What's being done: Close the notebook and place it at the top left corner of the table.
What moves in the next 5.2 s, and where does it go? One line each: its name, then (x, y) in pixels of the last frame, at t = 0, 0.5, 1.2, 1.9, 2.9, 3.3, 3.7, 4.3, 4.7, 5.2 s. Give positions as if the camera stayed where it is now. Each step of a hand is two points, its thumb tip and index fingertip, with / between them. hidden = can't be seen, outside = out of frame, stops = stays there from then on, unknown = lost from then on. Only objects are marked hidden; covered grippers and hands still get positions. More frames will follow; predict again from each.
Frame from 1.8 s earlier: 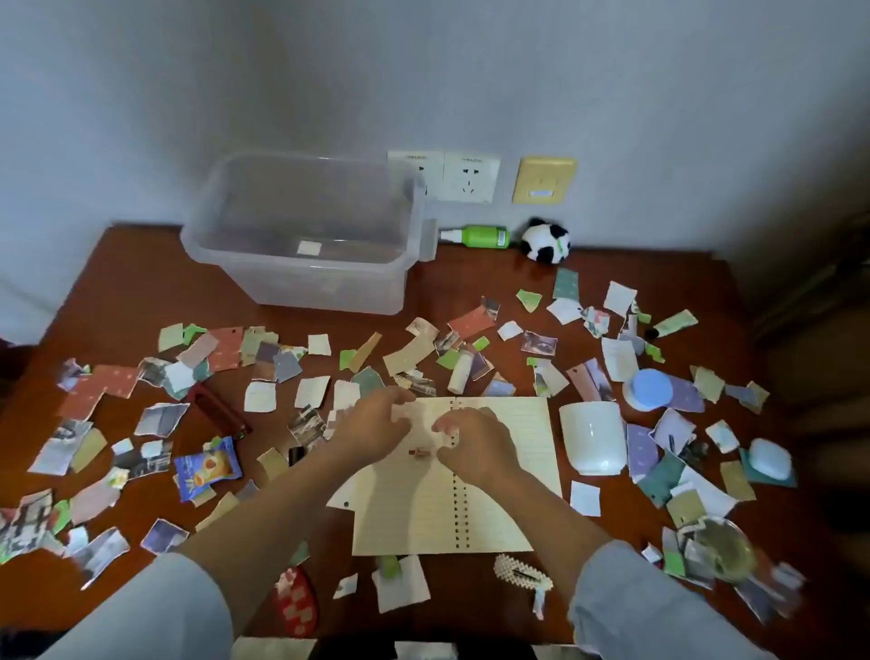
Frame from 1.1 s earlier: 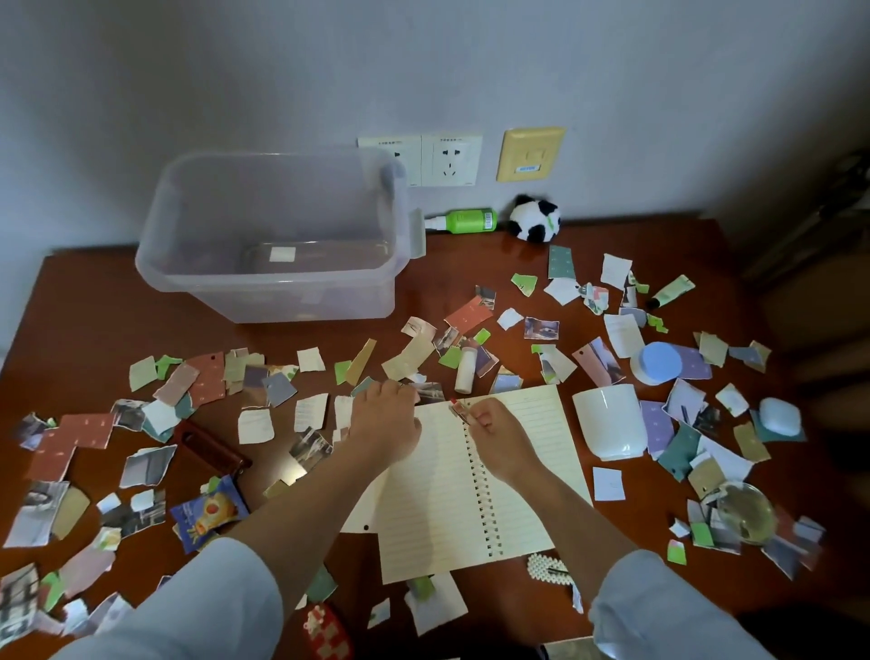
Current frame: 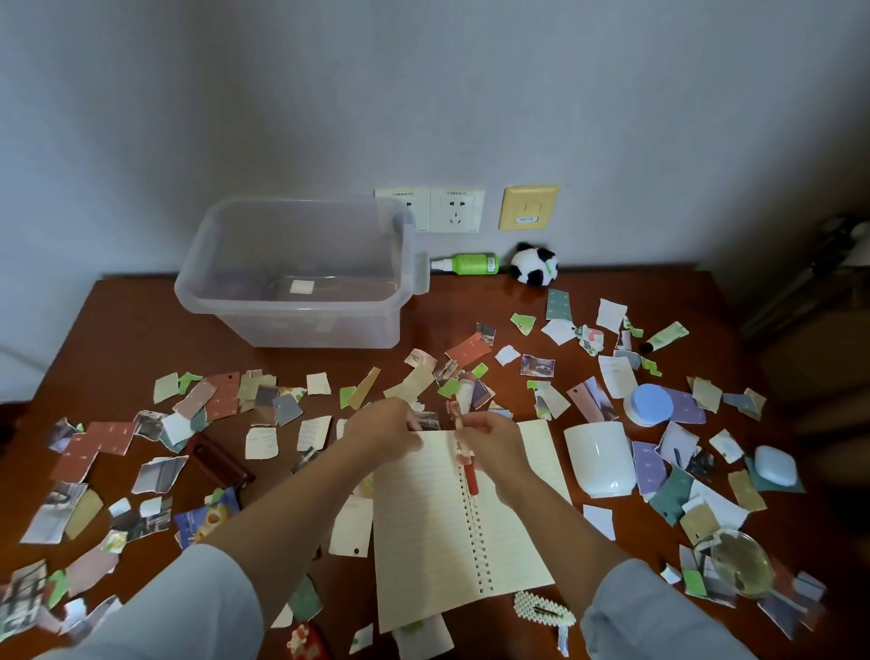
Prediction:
spiral notebook with purple cover: (468, 518) (471, 518) (474, 519) (458, 475) (484, 465) (490, 458) (424, 425) (203, 436) (125, 383) (138, 332)
red paper clip bookmark: (464, 448) (452, 436) (451, 432) (428, 417) (446, 399) (453, 383) (377, 335) (172, 347) (110, 309) (128, 274)
left hand: (418, 438)/(421, 438) (430, 422)/(433, 429) (431, 415)/(433, 427) (412, 388)/(407, 394) (462, 453)/(439, 453) (450, 428)/(437, 432) (362, 401)/(365, 400) (143, 402)/(124, 407) (47, 363)/(53, 359) (62, 336)/(62, 306)
right hand: (457, 431)/(455, 422) (448, 426)/(441, 410) (447, 426)/(455, 410) (471, 463)/(466, 451) (499, 467)/(514, 427) (514, 443)/(523, 424) (464, 390)/(470, 393) (219, 406)/(229, 403) (136, 374)/(122, 379) (136, 328)/(106, 321)

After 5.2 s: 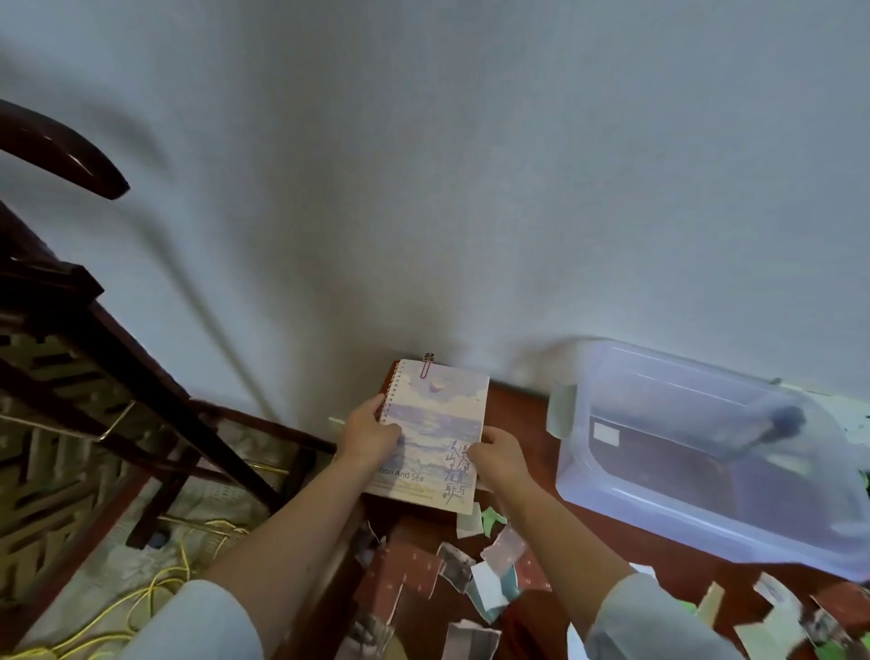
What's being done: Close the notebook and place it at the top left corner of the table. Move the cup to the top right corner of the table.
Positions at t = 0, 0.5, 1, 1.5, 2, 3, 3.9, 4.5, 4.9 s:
spiral notebook with purple cover: (432, 434) (426, 428) (428, 423) (412, 422) stops
left hand: (396, 435)/(390, 395) (395, 417)/(391, 388) (426, 420)/(420, 396) (516, 528)/(522, 511) outside outside outside outside outside
right hand: (474, 453)/(457, 442) (451, 433)/(460, 421) (457, 440)/(475, 428) (573, 560)/(571, 542) outside outside outside outside outside

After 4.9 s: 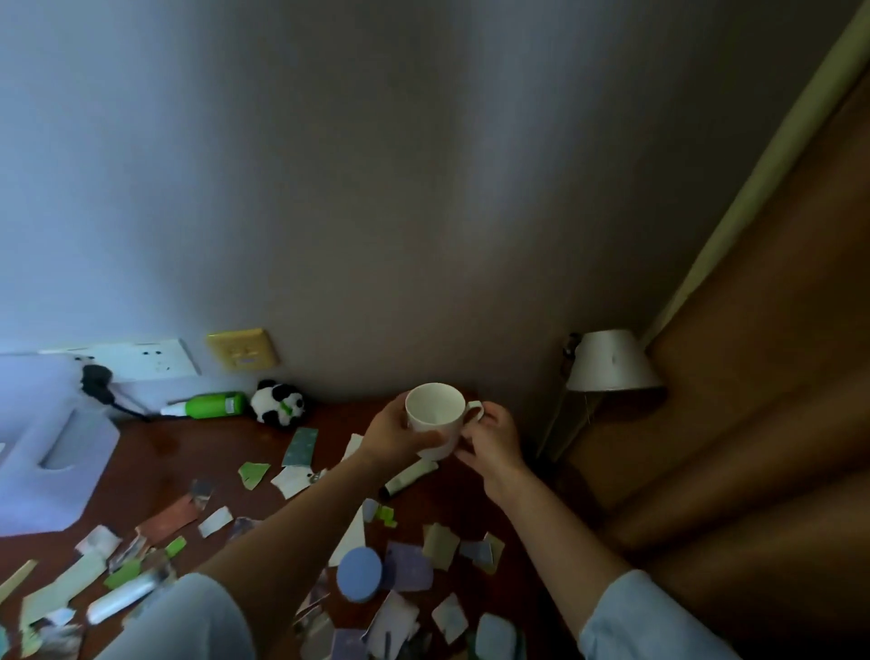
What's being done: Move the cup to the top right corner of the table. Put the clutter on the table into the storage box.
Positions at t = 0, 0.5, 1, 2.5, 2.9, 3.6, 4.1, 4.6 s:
white ceramic cup: (436, 418) (449, 392) stops
small jar with blue lid: (360, 574) (360, 574) (360, 574) (361, 569) (355, 563) (57, 594) outside outside
pale green cream tube: (411, 475) (411, 475) (411, 475) (323, 538) (315, 555) outside outside outside
left hand: (444, 439)/(428, 400) (465, 405)/(443, 376) (461, 414)/(442, 375) (328, 550)/(323, 543) (318, 570)/(317, 557) outside/(15, 576) outside outside
right hand: (464, 430)/(475, 401) (474, 405)/(479, 386) (476, 415)/(492, 389) (358, 582)/(359, 530) (340, 584)/(357, 523) (67, 576)/(39, 602) outside outside

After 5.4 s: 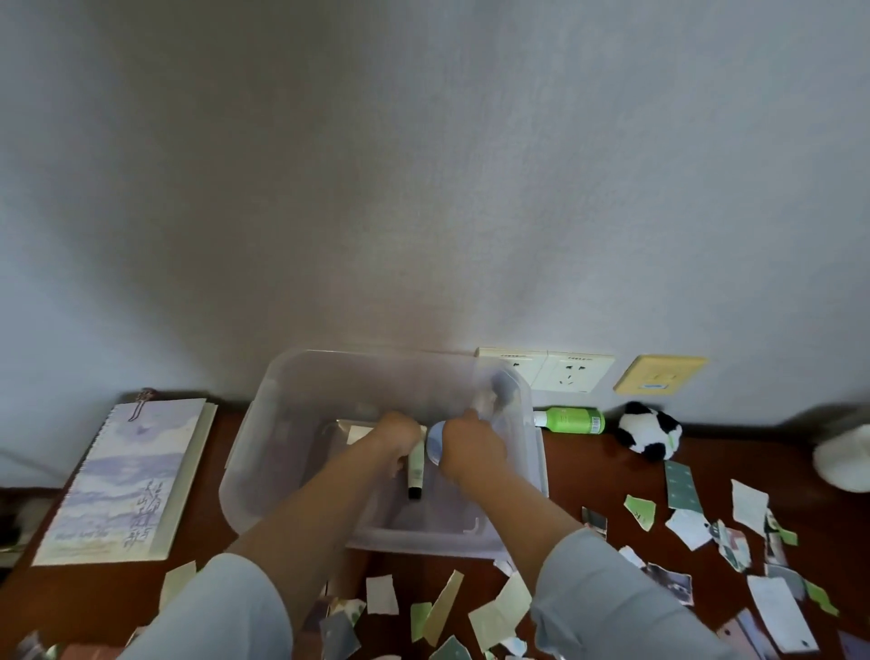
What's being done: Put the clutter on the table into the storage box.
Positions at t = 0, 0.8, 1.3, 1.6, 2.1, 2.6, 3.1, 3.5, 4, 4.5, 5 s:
panda plush toy: (648, 431) (648, 431) (648, 431) (648, 431) (642, 430) (615, 459) (563, 442) (561, 440) (617, 479) (558, 532) (430, 466)
green spray bottle: (571, 420) (571, 420) (571, 420) (571, 420) (571, 420) (571, 420) (571, 416) (563, 419) (634, 472) (608, 517) (502, 469)
left hand: (412, 431)/(423, 435) (571, 556)/(579, 534) (695, 525)/(698, 507) (669, 466)/(664, 449) (640, 435)/(625, 424) (624, 426)/(599, 433) (572, 428)/(552, 426) (567, 423)/(545, 415) (639, 466)/(616, 456) (578, 536)/(551, 500) (434, 463)/(409, 455)
right hand: (452, 444)/(450, 431) (657, 620)/(636, 582) (780, 545)/(759, 509) (728, 475)/(716, 448) (669, 443)/(652, 416) (643, 435)/(634, 431) (596, 419)/(600, 414) (581, 415)/(588, 418) (654, 471)/(626, 480) (621, 517)/(573, 513) (490, 485)/(487, 454)

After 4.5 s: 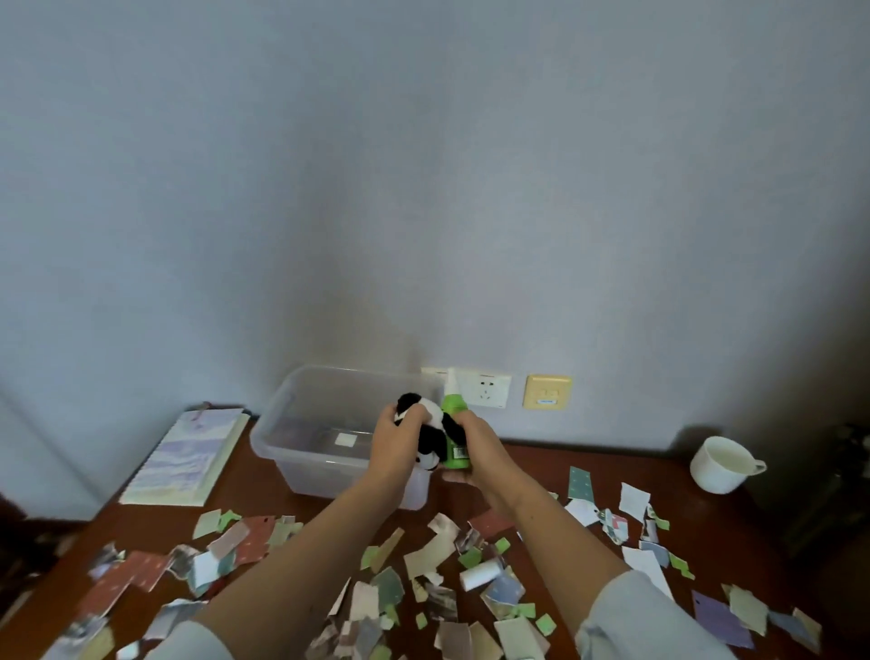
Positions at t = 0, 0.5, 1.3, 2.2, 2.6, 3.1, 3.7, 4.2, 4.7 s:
panda plush toy: (424, 430) (366, 409) (383, 470) (388, 479) stops
green spray bottle: (454, 426) (401, 403) (411, 471) (415, 483) stops
left hand: (423, 417)/(418, 408) (362, 392)/(355, 401) (372, 457)/(372, 458) (384, 513)/(389, 503) (341, 634)/(345, 621) outside outside/(269, 649) outside outside
right hand: (452, 415)/(435, 423) (390, 405)/(392, 392) (406, 446)/(400, 445) (423, 528)/(413, 513) (375, 633)/(368, 618) outside outside/(300, 651) outside/(189, 651) outside/(179, 659)

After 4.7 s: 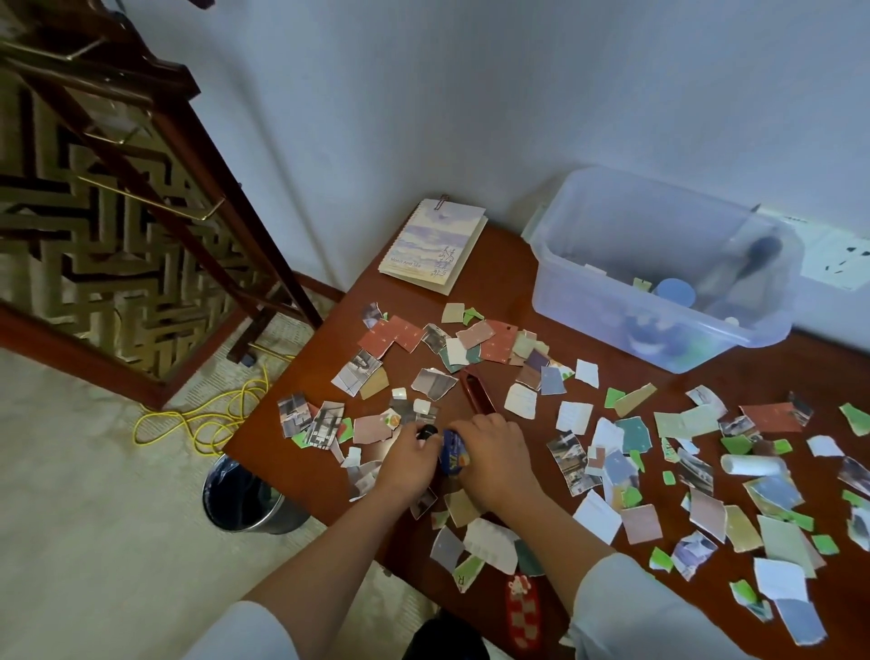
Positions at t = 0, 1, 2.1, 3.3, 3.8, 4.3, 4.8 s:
pink cosmetic bottle with black cap: (426, 435) (631, 218) hidden (620, 322) stops
blue snack packet: (453, 452) (672, 254) hidden (589, 312) stops
red checkered hair clip: (522, 612) (522, 612) (522, 612) (522, 612) (535, 591) (541, 550) (449, 401)
left hand: (435, 431)/(432, 424) (629, 229)/(626, 201) (617, 255)/(636, 245) (544, 594)/(528, 559) (537, 595)/(514, 567) (555, 560)/(532, 557) (457, 412)/(458, 407)
right hand: (451, 463)/(447, 418) (672, 245)/(680, 215) (663, 265)/(640, 256) (575, 565)/(555, 551) (557, 613)/(540, 596) (555, 532)/(545, 545) (500, 394)/(490, 391)

